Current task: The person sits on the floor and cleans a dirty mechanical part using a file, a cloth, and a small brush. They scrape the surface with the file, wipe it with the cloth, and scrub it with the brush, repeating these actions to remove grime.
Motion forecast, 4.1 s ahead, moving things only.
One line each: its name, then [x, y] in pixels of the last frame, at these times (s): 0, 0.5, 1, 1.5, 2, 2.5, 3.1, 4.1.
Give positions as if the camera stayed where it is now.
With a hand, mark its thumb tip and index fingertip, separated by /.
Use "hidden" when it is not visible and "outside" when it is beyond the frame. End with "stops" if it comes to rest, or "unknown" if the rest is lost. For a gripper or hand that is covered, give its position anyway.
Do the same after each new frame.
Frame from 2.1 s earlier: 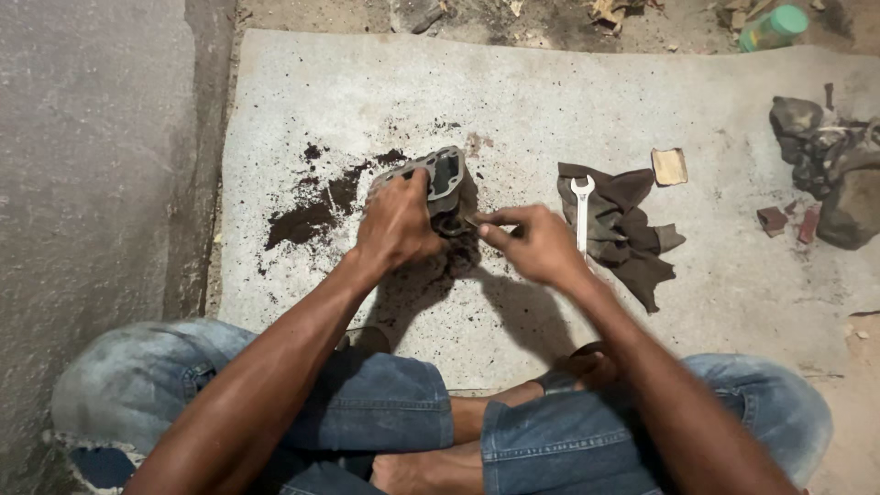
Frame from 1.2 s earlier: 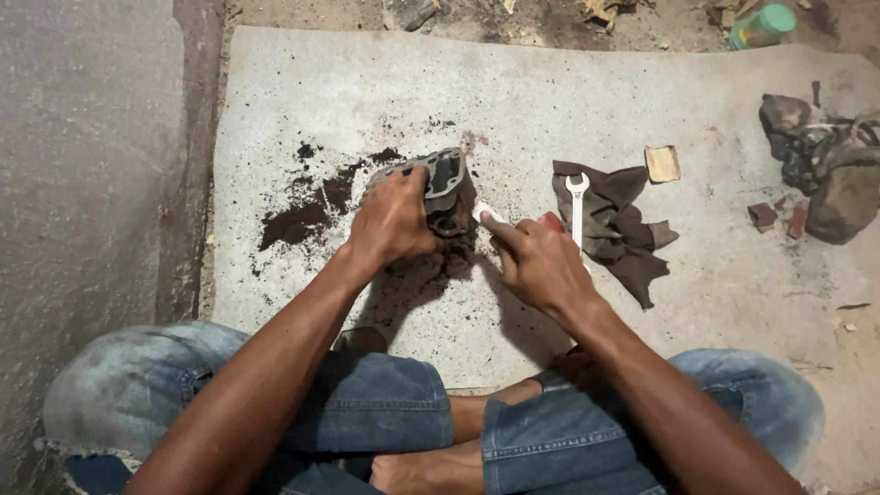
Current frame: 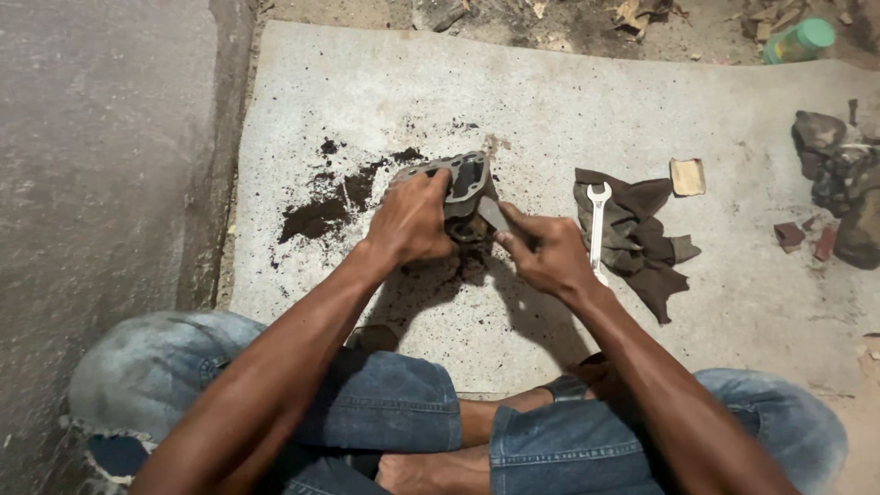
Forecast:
flat metal file: [498, 219] [499, 230] [486, 228] [492, 235] [495, 236] [496, 242] [492, 236] [502, 227]
left hand: [440, 234]/[443, 189] [453, 245]/[443, 187] [445, 244]/[444, 187] [437, 242]/[444, 191] [434, 239]/[449, 193] [431, 241]/[448, 187] [447, 237]/[453, 186] [436, 237]/[450, 187]
right hand: [499, 233]/[497, 208] [508, 242]/[501, 239] [486, 242]/[479, 222] [488, 242]/[484, 231] [493, 244]/[491, 230] [499, 254]/[494, 243] [481, 246]/[479, 228] [491, 234]/[483, 221]

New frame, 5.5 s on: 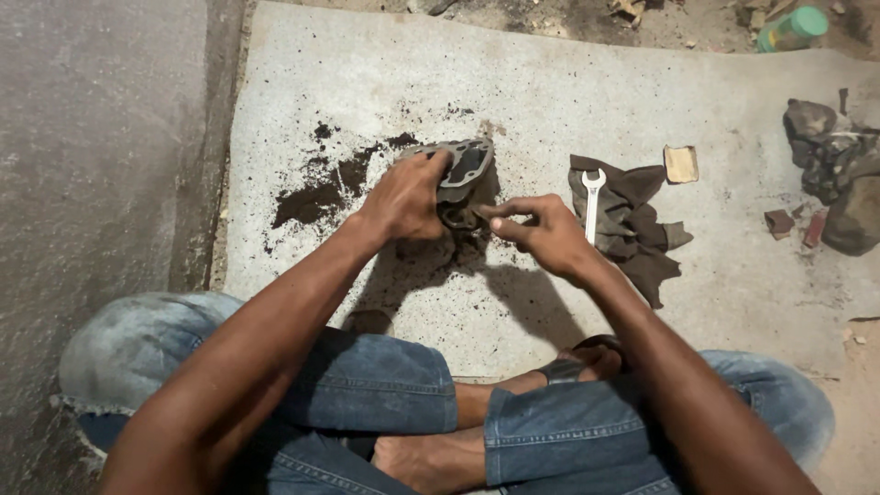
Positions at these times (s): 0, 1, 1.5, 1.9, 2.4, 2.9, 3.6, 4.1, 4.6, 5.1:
flat metal file: [498, 214] [493, 210] [493, 213] [496, 212] [493, 217] [488, 220] [488, 229] [495, 209] [487, 207] [487, 211]
right hand: [495, 226]/[486, 216] [481, 219]/[471, 202] [489, 222]/[480, 217] [485, 219]/[480, 204] [496, 227]/[491, 218] [470, 217]/[465, 204] [479, 232]/[472, 217] [488, 219]/[484, 213] [498, 218]/[490, 221] [497, 220]/[490, 221]

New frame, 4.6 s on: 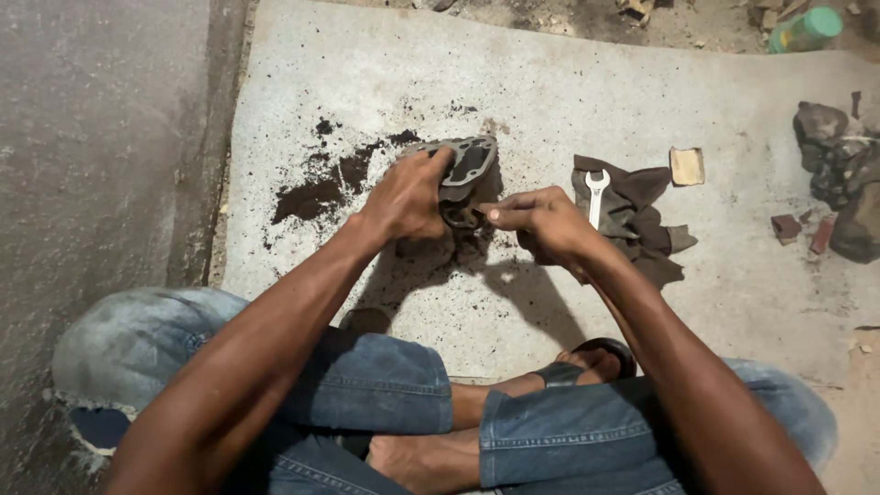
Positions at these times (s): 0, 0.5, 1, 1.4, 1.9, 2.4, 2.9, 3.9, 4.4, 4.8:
finned metal engine cylinder: [452, 198] [454, 200] [453, 198] [452, 200] [453, 195] [450, 197] [453, 198] [447, 218] [452, 217] [474, 212]
flat metal file: [488, 209] [488, 212] [495, 219] [512, 205] [513, 225] [512, 229] [514, 233] [588, 174] [579, 191] [593, 167]
left hand: [435, 220]/[448, 167] [438, 226]/[452, 168] [433, 217]/[449, 168] [433, 221]/[453, 165] [430, 221]/[445, 171] [438, 222]/[447, 171] [444, 221]/[456, 162] [431, 171]/[436, 176] [446, 179]/[450, 190] [467, 214]/[480, 172]
right hand: [499, 220]/[491, 222] [498, 222]/[491, 223] [482, 221]/[481, 214] [506, 219]/[505, 195] [504, 225]/[499, 214] [504, 231]/[499, 217] [504, 232]/[499, 219] [590, 197]/[588, 155] [590, 213]/[595, 178] [592, 166]/[595, 158]

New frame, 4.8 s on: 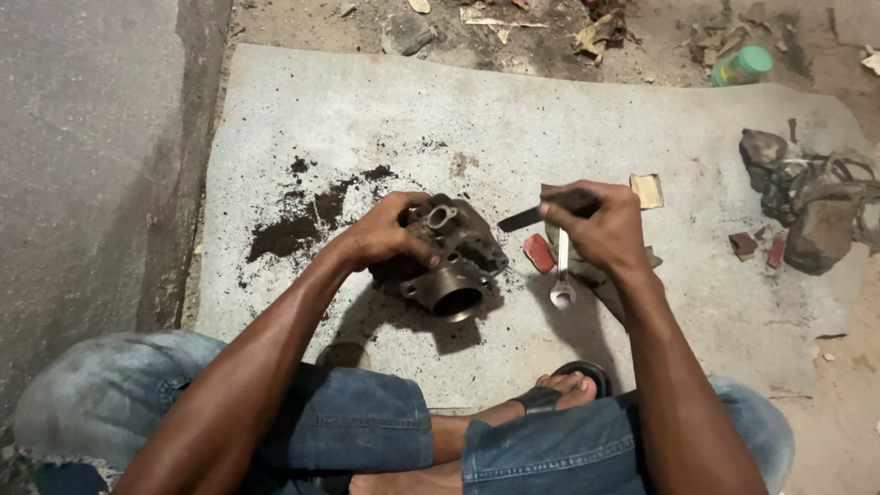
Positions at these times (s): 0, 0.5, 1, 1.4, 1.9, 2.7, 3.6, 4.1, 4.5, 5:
finned metal engine cylinder: [440, 257] [457, 264] [460, 243] [465, 237] [465, 236] [463, 234] stops
flat metal file: [547, 210] [556, 206] [567, 189] [543, 183] [566, 169] [534, 165] [501, 165] [508, 158] [503, 165] [519, 159]
left hand: [432, 260]/[444, 218] [422, 269]/[452, 232] [433, 222]/[455, 189] [482, 272]/[473, 184] [489, 272]/[449, 177] [490, 269]/[447, 192] [489, 259]/[437, 192] [493, 266]/[437, 190] [492, 258]/[434, 189] [490, 258]/[433, 196]
right hand: [546, 211]/[549, 202] [597, 148]/[570, 161] [630, 148]/[574, 187] [613, 141]/[552, 188] [655, 122]/[601, 157] [577, 125]/[538, 165] [531, 118]/[500, 163] [551, 107]/[521, 153] [529, 117]/[509, 168] [558, 116]/[528, 161]

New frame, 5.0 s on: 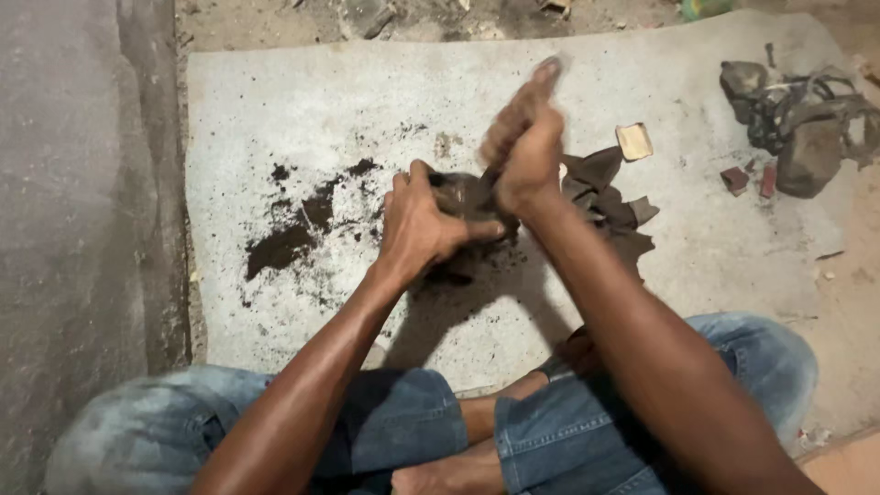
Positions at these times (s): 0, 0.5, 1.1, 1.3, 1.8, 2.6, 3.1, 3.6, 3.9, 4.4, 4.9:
finned metal engine cylinder: [465, 213] [466, 213] [471, 218] [474, 216] [484, 220] stops
flat metal file: [520, 128] [528, 116] [574, 116] [574, 141] [570, 150] [563, 170] [621, 148] [579, 152] [585, 156] [566, 164] [573, 161]
left hand: [502, 236]/[430, 179] [500, 231]/[430, 182] [499, 242]/[429, 181] [495, 252]/[430, 184] [496, 245]/[451, 192] [511, 251]/[473, 207] [506, 243]/[469, 195] [508, 246]/[469, 196] [505, 239]/[467, 192] [508, 247]/[466, 197] [503, 249]/[465, 195]
right hand: [556, 77]/[530, 129] [569, 58]/[540, 110] [624, 61]/[582, 102] [619, 91]/[577, 111] [626, 107]/[587, 129] [624, 120]/[584, 150] [717, 104]/[656, 127] [644, 103]/[600, 130] [659, 106]/[610, 138] [623, 110]/[586, 141] [625, 110]/[590, 142]

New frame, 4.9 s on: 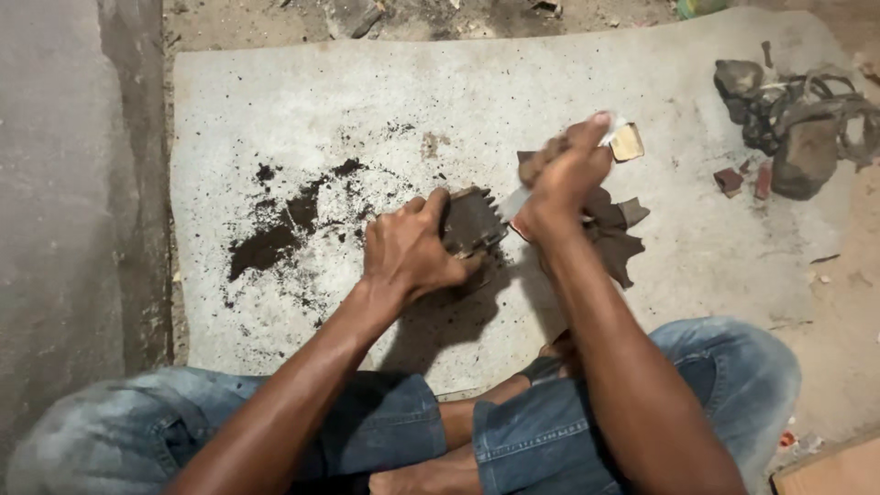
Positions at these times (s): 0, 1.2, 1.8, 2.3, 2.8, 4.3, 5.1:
flat metal file: [555, 169] [533, 165] [564, 168] [545, 170] [564, 158] [543, 153] [509, 146]
left hand: [482, 258]/[444, 201] [486, 245]/[436, 195] [479, 250]/[432, 204] [482, 250]/[433, 204] [480, 250]/[425, 205] [476, 244]/[427, 208] [480, 253]/[435, 209]
right hand: [609, 118]/[573, 149] [577, 108]/[544, 142] [577, 123]/[540, 158] [585, 117]/[553, 156] [616, 110]/[584, 134] [571, 105]/[540, 135] [537, 86]/[513, 126]

